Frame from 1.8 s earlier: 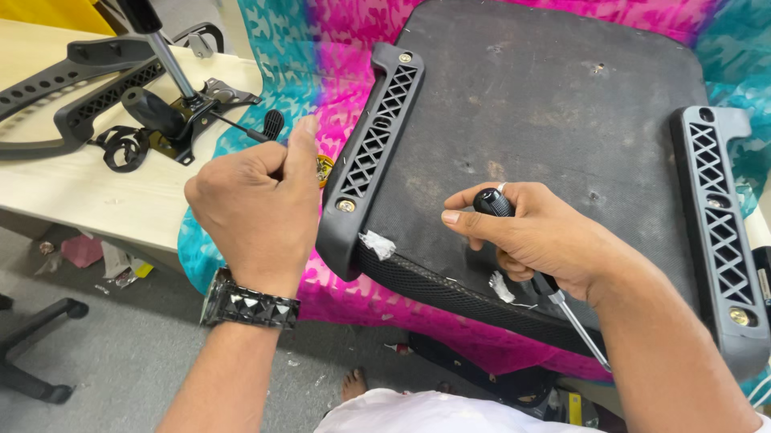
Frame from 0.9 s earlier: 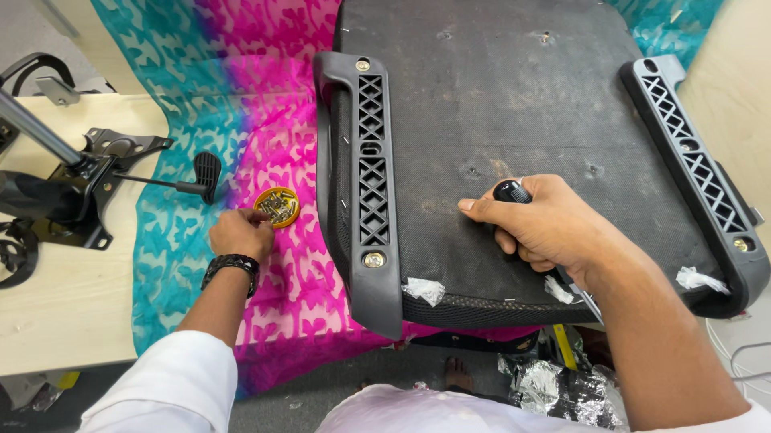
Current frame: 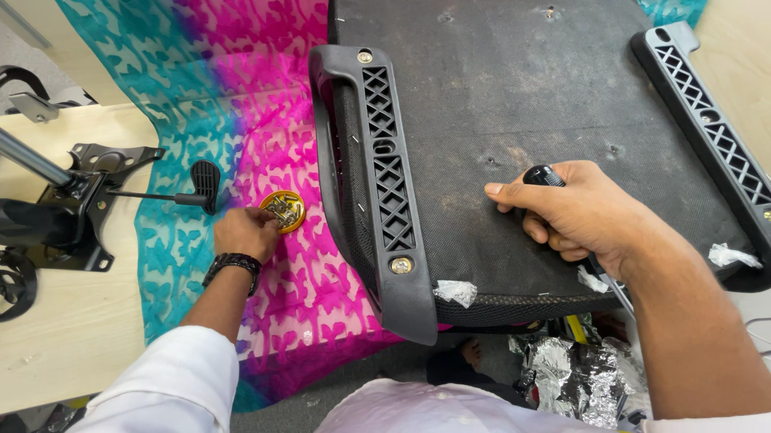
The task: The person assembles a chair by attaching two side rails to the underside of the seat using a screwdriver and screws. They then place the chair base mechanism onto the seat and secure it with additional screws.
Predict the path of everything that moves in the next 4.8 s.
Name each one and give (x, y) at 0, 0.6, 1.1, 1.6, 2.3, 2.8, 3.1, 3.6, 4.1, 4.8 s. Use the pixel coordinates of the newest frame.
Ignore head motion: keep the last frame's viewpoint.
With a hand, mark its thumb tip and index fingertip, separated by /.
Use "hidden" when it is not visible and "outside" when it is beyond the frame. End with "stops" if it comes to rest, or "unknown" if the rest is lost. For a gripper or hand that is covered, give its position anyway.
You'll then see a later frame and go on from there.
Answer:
black-handled screwdriver: (587, 257) (591, 260) (589, 263) (603, 259) (688, 216) (710, 146) (717, 151) (704, 167) (698, 168) (667, 214)
small metal screw: hidden hidden hidden hidden (552, 137) (638, 154) (647, 153) (638, 160) (632, 161) (600, 165)
left hand: (276, 222)/(271, 218) (290, 217)/(276, 208) (299, 213)/(277, 205) (260, 178)/(248, 184) (545, 134)/(532, 130) (615, 146)/(611, 144) (622, 146)/(621, 145) (616, 150)/(617, 153) (609, 149)/(610, 154) (598, 151)/(587, 158)
right hand: (488, 186)/(510, 216) (490, 184)/(512, 217) (490, 184)/(512, 216) (496, 188)/(525, 216) (590, 162)/(564, 126) (654, 165)/(651, 169) (660, 164)/(657, 170) (649, 169)/(645, 179) (639, 169)/(636, 178) (601, 147)/(611, 164)

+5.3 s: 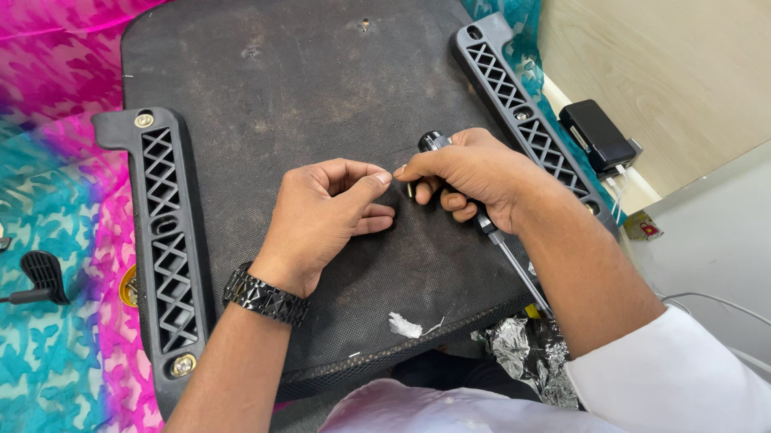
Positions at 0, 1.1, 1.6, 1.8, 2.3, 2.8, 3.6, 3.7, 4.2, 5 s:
black-handled screwdriver: (483, 221) (501, 214) (523, 207) (516, 199) (505, 193) (503, 190) (500, 186) (500, 186) (503, 188) (505, 195)
small metal screw: (408, 188) (421, 187) (440, 199) (435, 190) (429, 184) stops
left hand: (382, 173)/(387, 181) (387, 159)/(391, 170) (391, 156)/(389, 164) (406, 183)/(404, 181) (507, 294)/(514, 265) outside outside outside outside outside/(17, 429)
right hand: (404, 170)/(418, 184) (411, 174)/(433, 181) (427, 184)/(447, 193) (422, 176)/(440, 184) (411, 173)/(433, 176) (413, 173)/(429, 178) (410, 170)/(427, 173) (411, 169)/(428, 174) stops

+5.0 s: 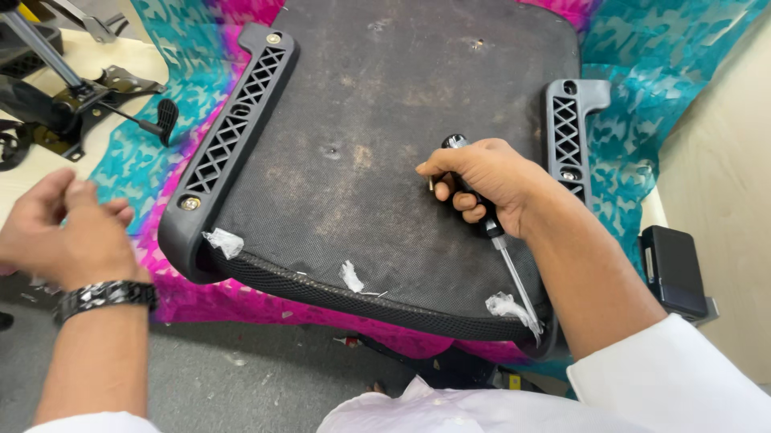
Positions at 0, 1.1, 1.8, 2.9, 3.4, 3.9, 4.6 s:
black-handled screwdriver: (494, 231) (657, 81) (608, 69) (621, 77) (616, 78) (636, 117) outside
small metal screw: (430, 183) (598, 40) (573, 84) (567, 85) (564, 82) (574, 77) (579, 82)
left hand: (84, 185)/(77, 176) (585, 65)/(592, 25) (585, 114)/(557, 80) (581, 114)/(554, 80) (581, 111)/(562, 83) (581, 81)/(573, 74) (580, 86)/(571, 79)
right hand: (427, 168)/(442, 181) (589, 49)/(600, 41) (575, 89)/(581, 80) (572, 89)/(577, 80) (570, 86)/(578, 82) (582, 71)/(581, 71) outside

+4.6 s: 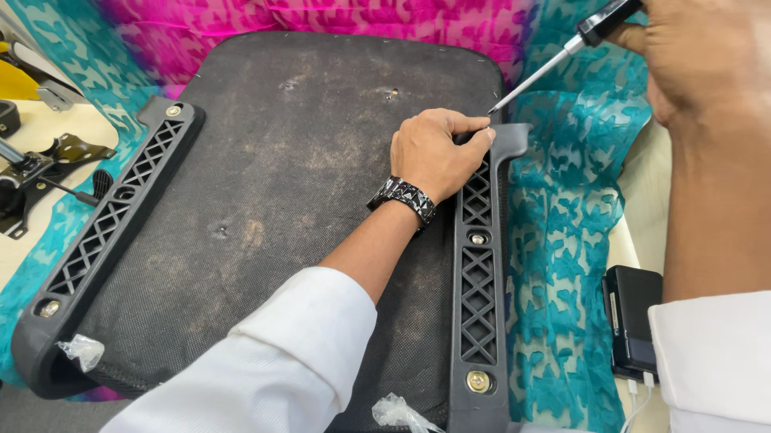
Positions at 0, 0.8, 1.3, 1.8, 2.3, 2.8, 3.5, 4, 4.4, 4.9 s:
black-handled screwdriver: (581, 40) (528, 57) (527, 57) (513, 54) (516, 59) (507, 55) (495, 52) (495, 51) (504, 46) (510, 47)
right hand: outside (567, 4)/(572, 11) (561, 1)/(559, 25) outside/(545, 39) (506, 27)/(529, 34) (481, 50)/(510, 59) (479, 73)/(477, 66) (480, 91)/(484, 80) (479, 86)/(492, 82) (481, 89)/(492, 85)

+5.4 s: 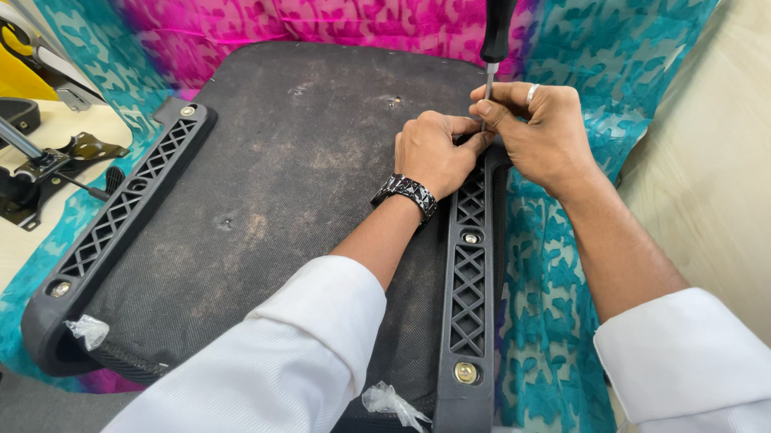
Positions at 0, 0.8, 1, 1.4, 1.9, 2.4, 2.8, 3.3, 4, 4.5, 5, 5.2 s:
black-handled screwdriver: (494, 55) (510, 62) (515, 60) (511, 52) (504, 63) (496, 53) (502, 54) (519, 59) (499, 55) (500, 58) (508, 54) (510, 47)

